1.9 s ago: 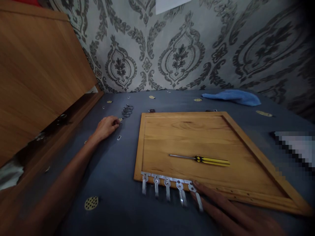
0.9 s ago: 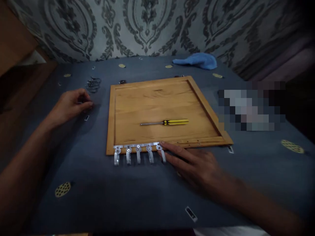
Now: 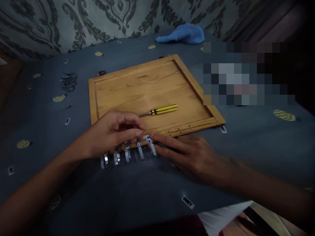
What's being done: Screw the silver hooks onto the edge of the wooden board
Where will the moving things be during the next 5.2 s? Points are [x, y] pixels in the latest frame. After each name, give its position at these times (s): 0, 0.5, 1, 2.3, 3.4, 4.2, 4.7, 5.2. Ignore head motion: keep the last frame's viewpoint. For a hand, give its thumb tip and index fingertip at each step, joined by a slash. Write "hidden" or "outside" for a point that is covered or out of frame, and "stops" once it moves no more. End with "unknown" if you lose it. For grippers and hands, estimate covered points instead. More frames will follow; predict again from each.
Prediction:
left hand: [146, 133]/[145, 135] [146, 133]/[148, 135] [149, 136]/[148, 138] [151, 137]/[152, 139] [153, 138]/[151, 138] [150, 154]/[151, 128] [151, 153]/[149, 123] [153, 154]/[147, 126]
right hand: [167, 151]/[152, 147] [167, 152]/[152, 148] [168, 152]/[151, 148] [170, 151]/[152, 148] [170, 152]/[152, 147] [168, 152]/[151, 147] [167, 152]/[151, 147] [170, 111]/[164, 104]

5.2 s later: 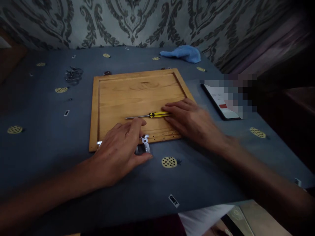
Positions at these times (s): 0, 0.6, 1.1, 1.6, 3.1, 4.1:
yellow and black screwdriver: [153, 115] [186, 102] [179, 113] [174, 113] [155, 113] [169, 114]
left hand: [147, 153]/[146, 126] [148, 153]/[146, 132] [148, 154]/[145, 133] [148, 153]/[145, 132] stops
right hand: [166, 116]/[162, 109] [183, 86]/[198, 86] [173, 109]/[167, 114] [166, 112]/[165, 117] [148, 121]/[143, 112] [154, 115]/[159, 117]

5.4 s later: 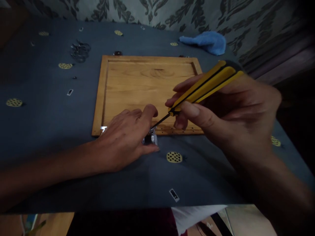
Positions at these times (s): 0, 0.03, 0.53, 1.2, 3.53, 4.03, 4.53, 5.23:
yellow and black screwdriver: [186, 100] [184, 100] [187, 106] [241, 148] hidden hidden hidden [216, 120]
left hand: [154, 143]/[154, 121] [154, 143]/[154, 121] [155, 145]/[154, 119] [152, 145]/[153, 117] [158, 136]/[156, 120] [153, 142]/[152, 115] [154, 146]/[152, 118] [156, 147]/[152, 119]
right hand: [177, 105]/[176, 93] [177, 105]/[175, 92] [171, 113]/[174, 101] [229, 145]/[221, 140] unknown

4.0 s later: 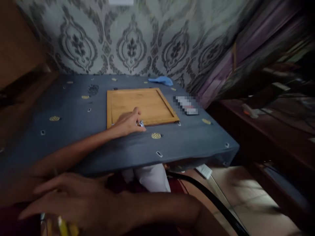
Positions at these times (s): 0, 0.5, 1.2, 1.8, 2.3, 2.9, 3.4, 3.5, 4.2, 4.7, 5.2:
yellow and black screwdriver: [62, 225] [172, 103] [156, 105] [152, 106] [145, 102] [140, 101] [142, 104] [142, 105] [148, 105] [148, 104] [146, 103]
right hand: [26, 219]/[32, 227] [166, 101]/[163, 105] [154, 101]/[150, 111] [149, 102]/[148, 110] [141, 102]/[142, 104] [135, 104]/[141, 103] [137, 104]/[139, 103] [135, 106]/[140, 106] [144, 106]/[146, 104] [144, 105]/[144, 103] [143, 104]/[143, 100]

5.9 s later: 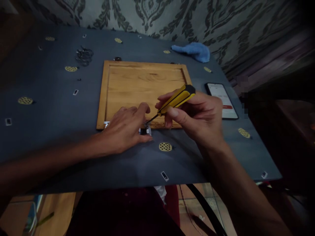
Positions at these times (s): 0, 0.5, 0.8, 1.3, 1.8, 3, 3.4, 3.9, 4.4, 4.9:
yellow and black screwdriver: [168, 106] [168, 107] [168, 106] [186, 98] [176, 103] [166, 102] [181, 97] [174, 102] [167, 108] [175, 104]
right hand: [163, 109]/[161, 98] [163, 110]/[162, 98] [161, 111]/[163, 98] [176, 96]/[180, 99] [165, 102]/[169, 104] [156, 104]/[163, 100] [171, 96]/[174, 96] [165, 103]/[171, 99] [158, 113]/[162, 100] [165, 106]/[169, 99]

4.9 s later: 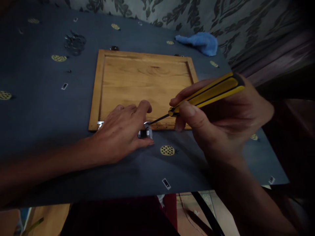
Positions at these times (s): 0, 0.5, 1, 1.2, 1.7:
yellow and black screwdriver: [188, 104] [181, 107] [181, 106] [180, 103] [207, 99]
right hand: [172, 106]/[180, 96] [167, 114]/[174, 96] [171, 105]/[179, 98] [169, 110]/[175, 95] [187, 97]/[193, 100]

